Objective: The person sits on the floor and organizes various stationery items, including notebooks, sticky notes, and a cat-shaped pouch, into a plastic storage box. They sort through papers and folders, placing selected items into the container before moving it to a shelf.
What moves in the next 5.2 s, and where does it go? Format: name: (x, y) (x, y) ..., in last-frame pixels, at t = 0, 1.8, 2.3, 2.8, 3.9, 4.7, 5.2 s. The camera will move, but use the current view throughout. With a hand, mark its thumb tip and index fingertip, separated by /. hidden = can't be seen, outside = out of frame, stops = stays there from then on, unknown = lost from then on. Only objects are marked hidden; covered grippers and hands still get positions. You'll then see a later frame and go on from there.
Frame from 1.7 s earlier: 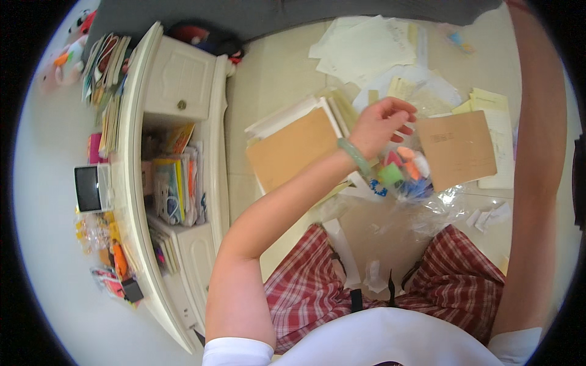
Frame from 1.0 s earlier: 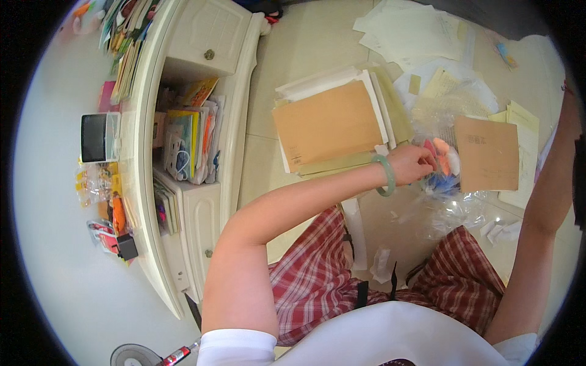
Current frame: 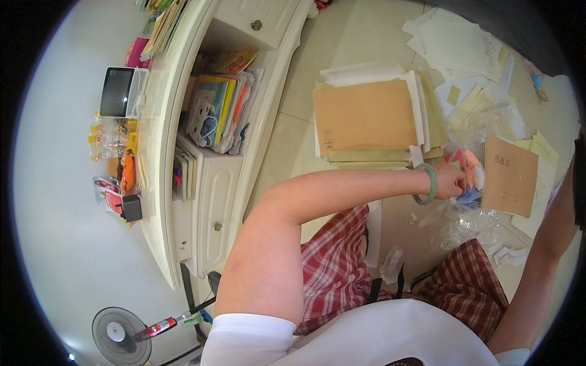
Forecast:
orange, blue and green paper box: hidden hidden hidden hidden hidden (486, 3) (458, 13)

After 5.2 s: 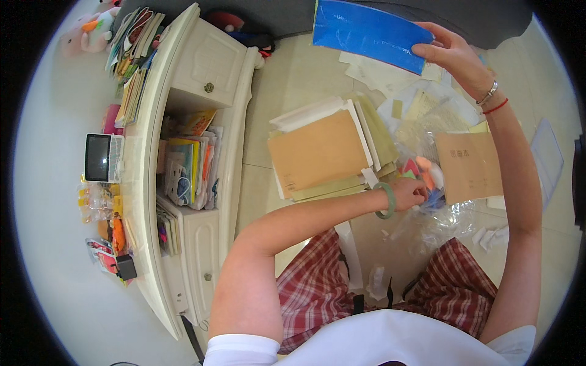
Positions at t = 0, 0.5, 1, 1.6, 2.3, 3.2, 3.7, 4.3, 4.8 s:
orange, blue and green paper box: (371, 35) (372, 40) (371, 43) (393, 49) (406, 70) (412, 64) (418, 64) (413, 60) (419, 67)
left hand: (423, 200)/(423, 198) (423, 201)/(424, 200) (423, 201)/(424, 200) (326, 67)/(349, 68) (369, 92)/(354, 52) (386, 88)/(347, 43) (368, 62)/(362, 44) (390, 76)/(362, 41) (397, 95)/(349, 36)
right hand: (418, 52)/(409, 29) (416, 65)/(405, 24) (417, 66)/(402, 27) (444, 62)/(425, 30) (472, 50)/(435, 41) (436, 75)/(438, 25) (441, 79)/(445, 22) (448, 85)/(442, 22) (459, 81)/(447, 29)

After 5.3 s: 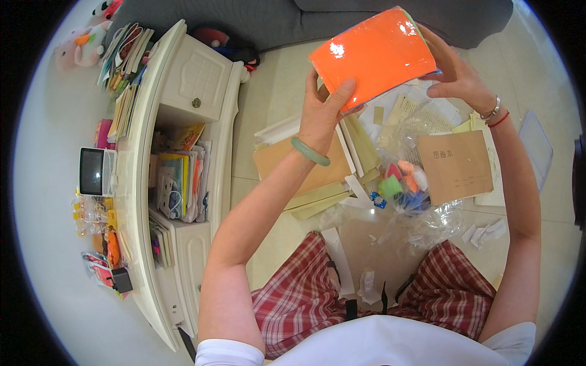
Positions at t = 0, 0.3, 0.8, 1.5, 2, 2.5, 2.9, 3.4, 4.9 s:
orange, blue and green paper box: (374, 59) (369, 63) (369, 77) (416, 113) (418, 107) (439, 123) (441, 148) (440, 155) (471, 186)
left hand: (349, 80)/(333, 65) (343, 84)/(327, 65) (334, 92)/(352, 85) (402, 122)/(380, 85) (406, 110)/(388, 93) (425, 99)/(420, 105) (425, 115)/(423, 122) (426, 127)/(425, 133) (402, 203)/(416, 174)
right hand: (427, 89)/(417, 29) (427, 78)/(413, 36) (416, 93)/(413, 79) (437, 121)/(439, 88) (455, 112)/(443, 111) (462, 124)/(453, 128) (474, 122)/(453, 127) (467, 129)/(457, 136) (493, 163)/(494, 168)

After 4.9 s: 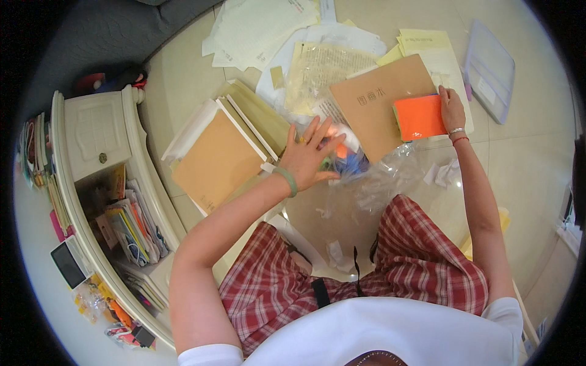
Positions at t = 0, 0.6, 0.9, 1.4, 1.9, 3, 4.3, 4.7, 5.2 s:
clear bag of colorful clay packets: (341, 154) (308, 166) (296, 168) (232, 159) (216, 195) (113, 180) (112, 185) stops
small Pikachu notepad: outside outside outside outside outside outside outside (386, 22) (383, 81)
small pink plastic frame: outside outside outside outside outside outside outside (365, 17) (370, 16)
left hand: (335, 170)/(341, 133) (299, 161)/(295, 142) (259, 144)/(264, 136) (244, 150)/(259, 134) (231, 193)/(238, 167) (117, 176)/(112, 179) (318, 94)/(306, 55) (319, 95)/(304, 53) (305, 89)/(302, 66)
right hand: (441, 86)/(444, 91) (346, 143)/(332, 114) (335, 152)/(320, 121) (305, 193)/(272, 180) (272, 161)/(272, 146) (320, 143)/(316, 140) outside (395, 31)/(381, 20) (405, 69)/(389, 65)

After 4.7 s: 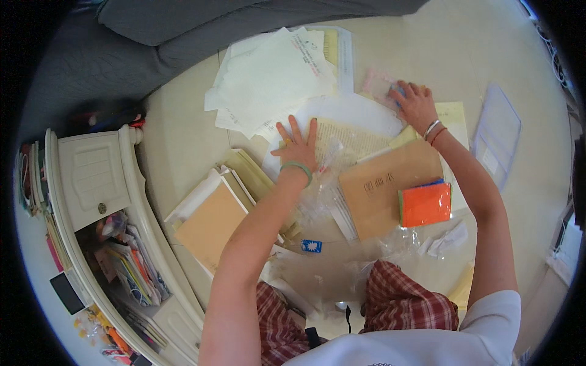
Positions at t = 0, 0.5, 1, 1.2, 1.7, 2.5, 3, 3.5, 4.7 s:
small Pikachu notepad: (399, 96) (393, 216) (346, 258) (347, 276) (351, 300) (374, 295) (372, 300) (372, 299) (359, 281)
small pink plastic frame: (378, 87) (388, 96) stops
left hand: (322, 165)/(311, 120) (315, 185)/(314, 159) (322, 242)/(329, 226) (325, 254)/(336, 240) (334, 260)/(351, 254) (344, 263)/(361, 263) (344, 269)/(363, 260) (343, 273)/(359, 271) (350, 253)/(355, 244)
right hand: (404, 101)/(393, 89) (413, 185)/(399, 172) (377, 222)/(363, 214) (382, 221)/(370, 223) (354, 253)/(347, 274) (368, 236)/(362, 261) (367, 243)/(356, 263) (371, 239)/(350, 252) (381, 217)/(368, 229)

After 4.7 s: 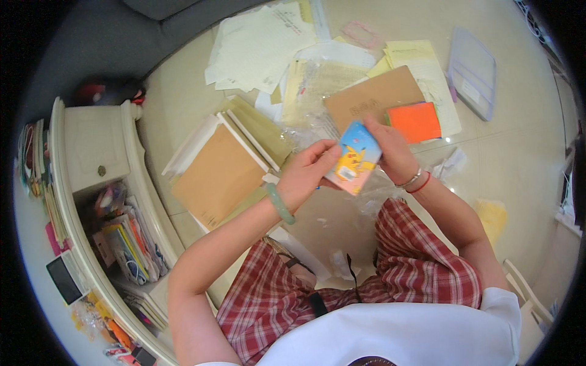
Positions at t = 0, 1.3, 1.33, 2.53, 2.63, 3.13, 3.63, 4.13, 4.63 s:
small Pikachu notepad: (353, 158) (230, 201) (226, 203) (201, 217) (208, 212) (216, 205) (193, 191) (248, 202) hidden
cat-face gift bag with rope handles: (126, 260) (126, 260) (126, 260) (126, 260) (126, 260) (130, 257) (138, 259) (222, 215) (218, 207)
left hand: (342, 150)/(348, 151) (224, 213)/(244, 214) (222, 215)/(241, 215) (170, 247)/(167, 239) (142, 260)/(132, 253) (129, 268)/(129, 266) (122, 265)/(121, 252) (200, 216)/(199, 197) (211, 218)/(208, 201)
right hand: (367, 118)/(358, 138) (232, 200)/(247, 204) (230, 206)/(244, 209) (204, 221)/(211, 223) (212, 217)/(220, 218) (219, 208)/(227, 210) (202, 198)/(202, 188) (248, 202)/(254, 189) (259, 167)/(262, 155)

